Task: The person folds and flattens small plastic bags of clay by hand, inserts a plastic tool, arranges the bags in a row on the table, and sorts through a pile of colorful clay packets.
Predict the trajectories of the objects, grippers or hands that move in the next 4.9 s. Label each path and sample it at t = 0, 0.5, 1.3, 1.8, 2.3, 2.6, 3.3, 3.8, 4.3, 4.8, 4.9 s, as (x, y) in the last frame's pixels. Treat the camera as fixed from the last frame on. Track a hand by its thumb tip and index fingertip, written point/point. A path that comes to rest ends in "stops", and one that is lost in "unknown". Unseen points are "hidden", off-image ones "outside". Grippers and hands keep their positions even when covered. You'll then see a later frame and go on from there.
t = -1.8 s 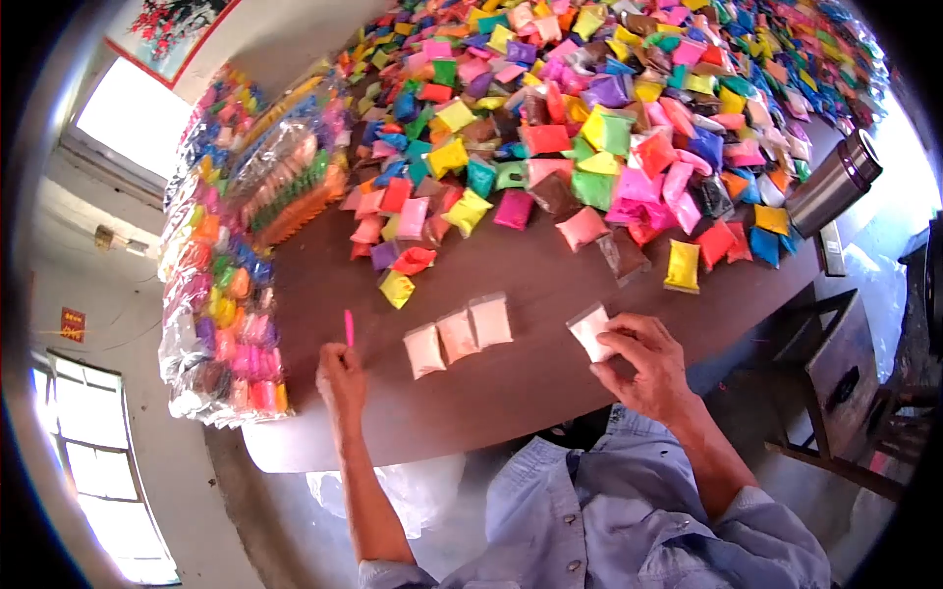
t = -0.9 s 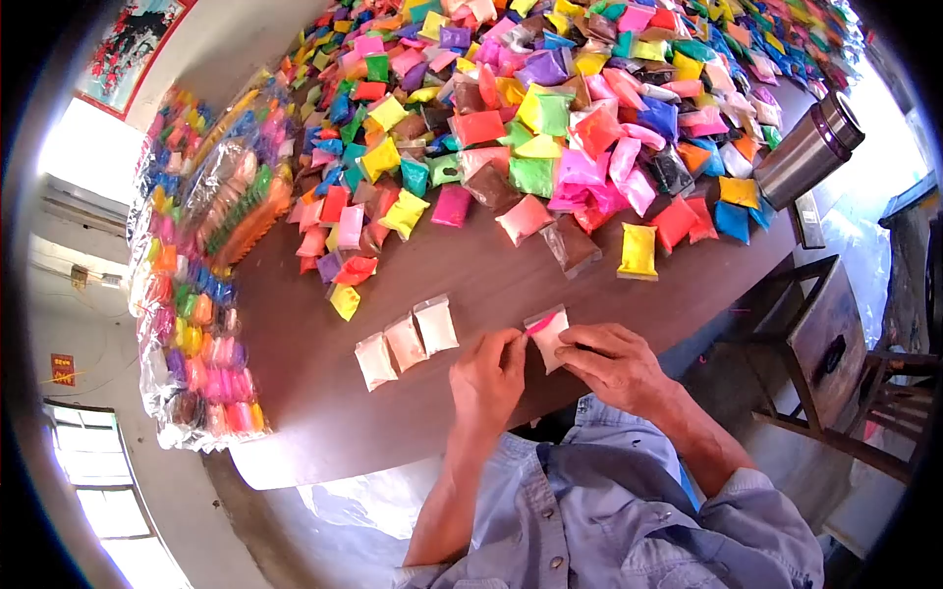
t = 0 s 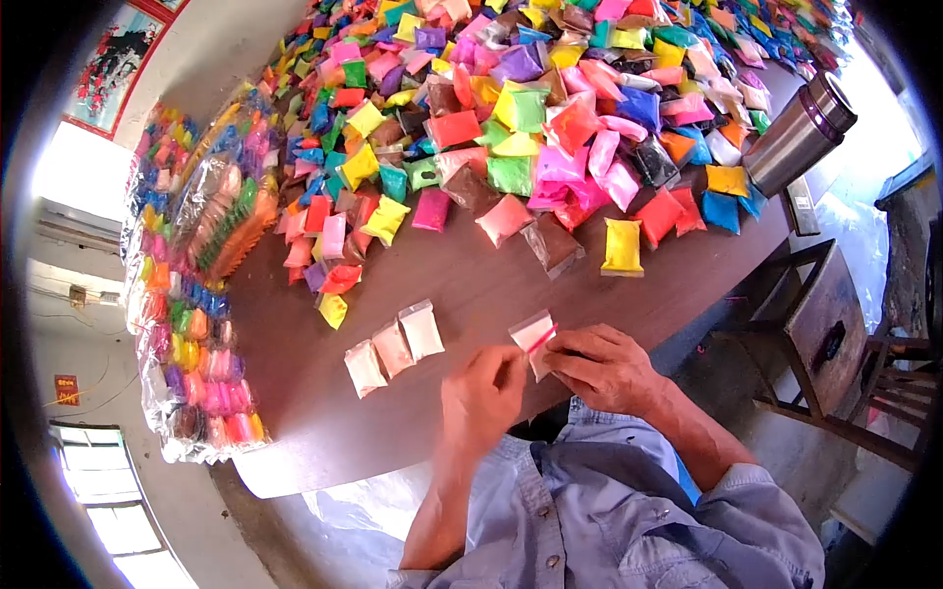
pink plastic tool: (541, 342) (515, 326) (527, 357) (524, 356) (515, 343) (504, 343) (505, 366) (509, 372) (515, 369) (510, 363) (495, 359)
pale peach clay bag: (536, 342) (534, 345) (534, 345) (535, 344) (536, 346) (530, 350) (530, 350) (525, 357) stops
left hand: (519, 359)/(515, 354) (504, 345)/(499, 344) (512, 378)/(507, 376) (508, 376)/(505, 375) (506, 363)/(500, 365) (497, 368)/(491, 367) (494, 389)/(489, 391) (500, 393)/(493, 392) (507, 393)/(500, 391) (500, 384)/(495, 384) (492, 381)/(485, 381)
right hand: (563, 370)/(553, 359) (556, 371)/(551, 361) (554, 363)/(548, 341) (549, 364)/(548, 340) (550, 366)/(547, 340) (553, 357)/(545, 341) (551, 353)/(548, 346) (552, 353)/(539, 334) stops

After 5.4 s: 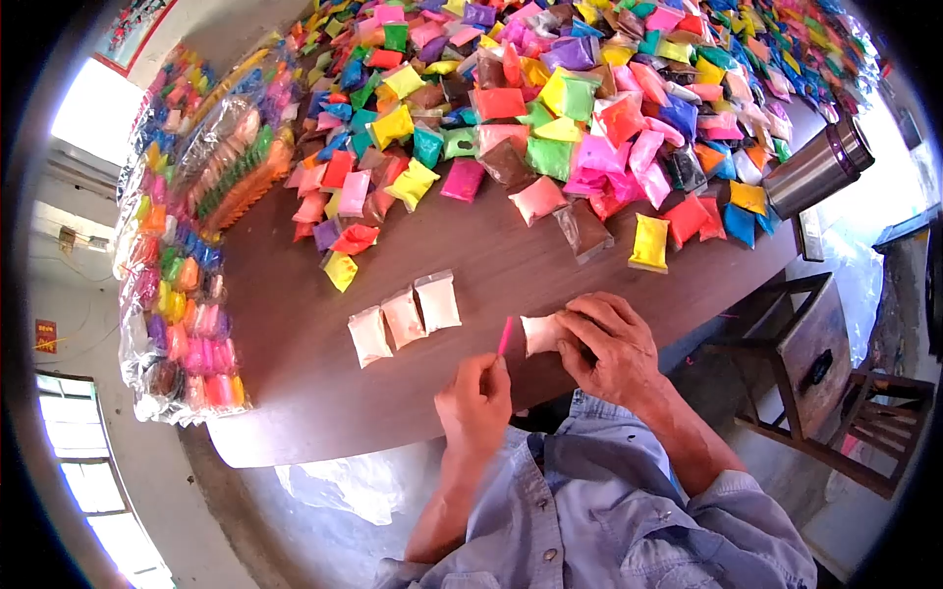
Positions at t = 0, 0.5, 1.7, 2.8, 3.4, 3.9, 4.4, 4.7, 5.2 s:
pink plastic tool: (505, 337) (523, 344) (553, 350) (536, 337) (548, 344) (530, 308) (555, 318) (543, 296) (541, 301)
left hand: (499, 363)/(492, 363) (510, 368)/(507, 368) (539, 368)/(537, 368) (516, 361)/(512, 358) (529, 368)/(528, 365) (514, 330)/(509, 324) (531, 328)/(527, 324) (525, 308)/(519, 304) (524, 314)/(518, 311)
right hand: (571, 339)/(567, 316) (565, 348)/(568, 316) (573, 332)/(579, 321) (576, 342)/(580, 328) (563, 367)/(559, 350) (570, 363)/(562, 348) stops

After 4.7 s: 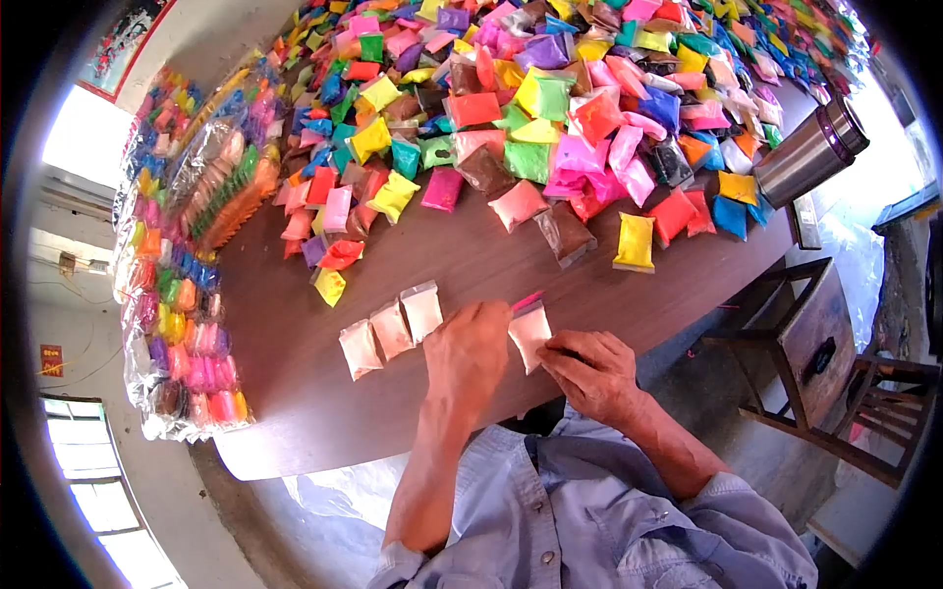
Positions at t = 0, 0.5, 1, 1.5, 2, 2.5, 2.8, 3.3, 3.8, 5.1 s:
pink plastic tool: (525, 303) (524, 308) (505, 315) (497, 334) (507, 349) (509, 358) (489, 340) (488, 345) (489, 337) (531, 315)
left hand: (507, 316)/(501, 313) (507, 323)/(501, 319) (488, 336)/(482, 332) (483, 358)/(477, 356) (491, 368)/(485, 371) (493, 373)/(487, 377) (483, 357)/(478, 363) (481, 363)/(474, 369) (483, 356)/(475, 358) (512, 332)/(508, 335)

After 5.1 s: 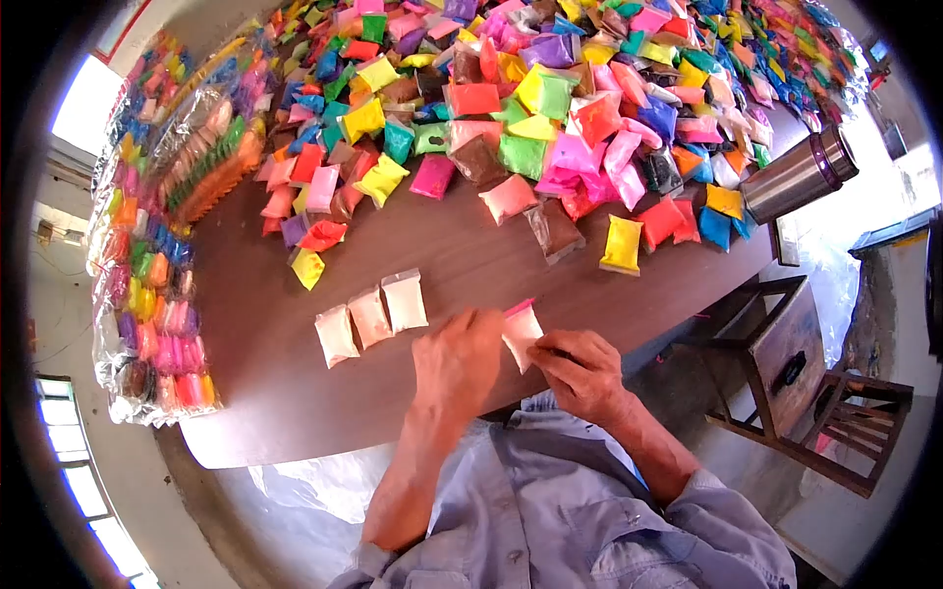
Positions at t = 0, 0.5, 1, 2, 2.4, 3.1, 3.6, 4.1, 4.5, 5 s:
pink plastic tool: (517, 309) (514, 303) (512, 314) (259, 337) stops
pale peach clay bag: (522, 334) (520, 334) (520, 335) (506, 336) (501, 334) (501, 334) (510, 327) (390, 322) (362, 320) (365, 320)
left hand: (497, 326)/(493, 329) (493, 319)/(490, 316) (493, 336)/(485, 333) (261, 354)/(265, 357) stops
right hand: (549, 365)/(538, 352) (547, 365)/(535, 352) (545, 367)/(534, 354) (517, 390)/(512, 341) (510, 387)/(510, 329) (511, 381)/(504, 330) (536, 353)/(516, 320) (417, 336)/(390, 314) (376, 339)/(353, 318) (382, 346)/(360, 316)

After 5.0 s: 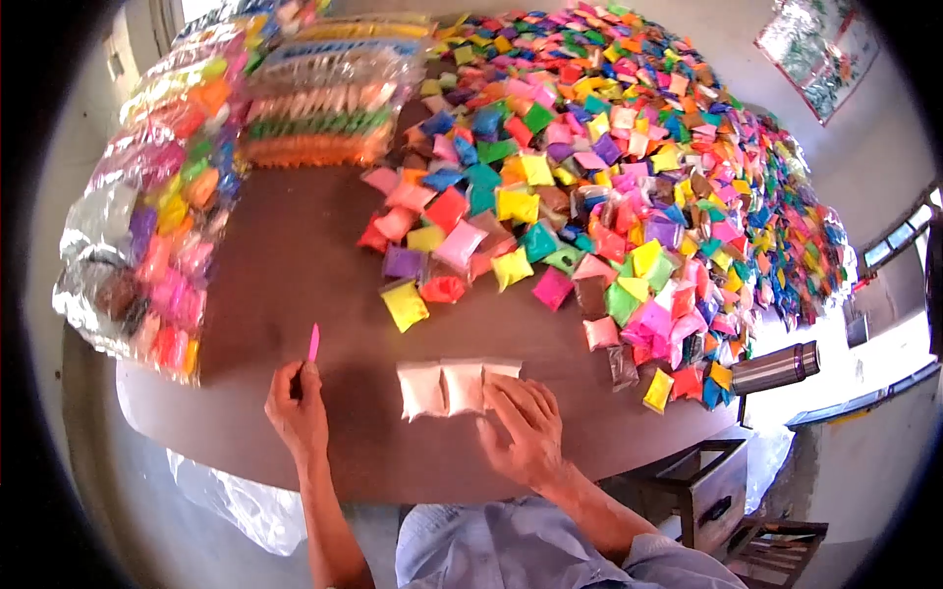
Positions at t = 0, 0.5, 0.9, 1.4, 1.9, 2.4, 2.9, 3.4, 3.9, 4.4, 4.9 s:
pink plastic tool: (312, 346) (317, 347) (315, 346) (312, 346) (314, 344) (312, 343) (310, 343) (313, 342) (306, 347) (314, 335) (323, 327)
left hand: (308, 364)/(306, 368) (305, 365)/(306, 367) (303, 365)/(302, 363) (299, 364)/(299, 365) (302, 363)/(303, 368) (298, 367)/(301, 373) (298, 367)/(299, 372) (302, 364)/(300, 367) (294, 368)/(296, 376) (307, 360)/(301, 360) (312, 350)/(311, 341)
right hand: (489, 419)/(491, 388) (539, 415)/(542, 400) (544, 417)/(547, 403) (584, 376)/(587, 359) (556, 288)/(557, 263) (593, 228)/(581, 193) (681, 196)/(674, 180) (707, 214)/(705, 209) (650, 184)/(650, 167) (512, 186)/(522, 145) (554, 235)/(555, 213)

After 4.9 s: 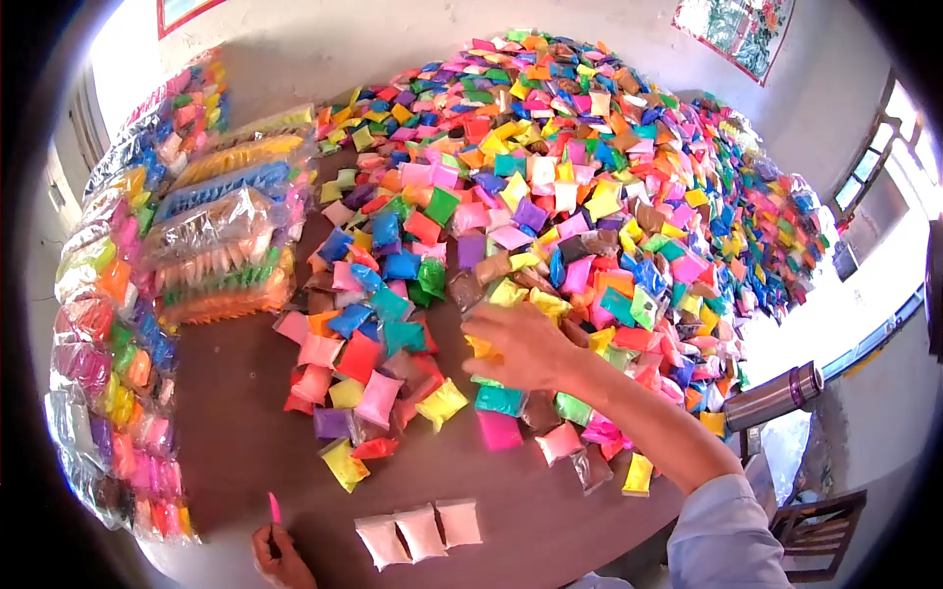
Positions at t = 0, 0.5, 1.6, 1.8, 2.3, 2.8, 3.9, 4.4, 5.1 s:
pink plastic tool: (274, 509) (273, 509) (316, 557) stops
pale peach clay bag: hidden hidden (517, 536) (513, 542) (518, 558) (518, 559) (525, 565) (521, 561) (517, 567)
left hand: (274, 527)/(272, 514) (274, 526)/(277, 518) (331, 580)/(324, 577) outside/(468, 578) (517, 564)/(502, 563) (528, 567)/(508, 563) (525, 567)/(517, 560) (507, 563)/(502, 557) (509, 564)/(508, 557)
right hand: (476, 362)/(473, 333) (546, 270)/(549, 261) (542, 532)/(531, 535) (540, 538)/(533, 535) (543, 550)/(534, 539) (536, 549)/(530, 543) (536, 556)/(528, 549) (534, 560)/(526, 550) (530, 566)/(528, 557)

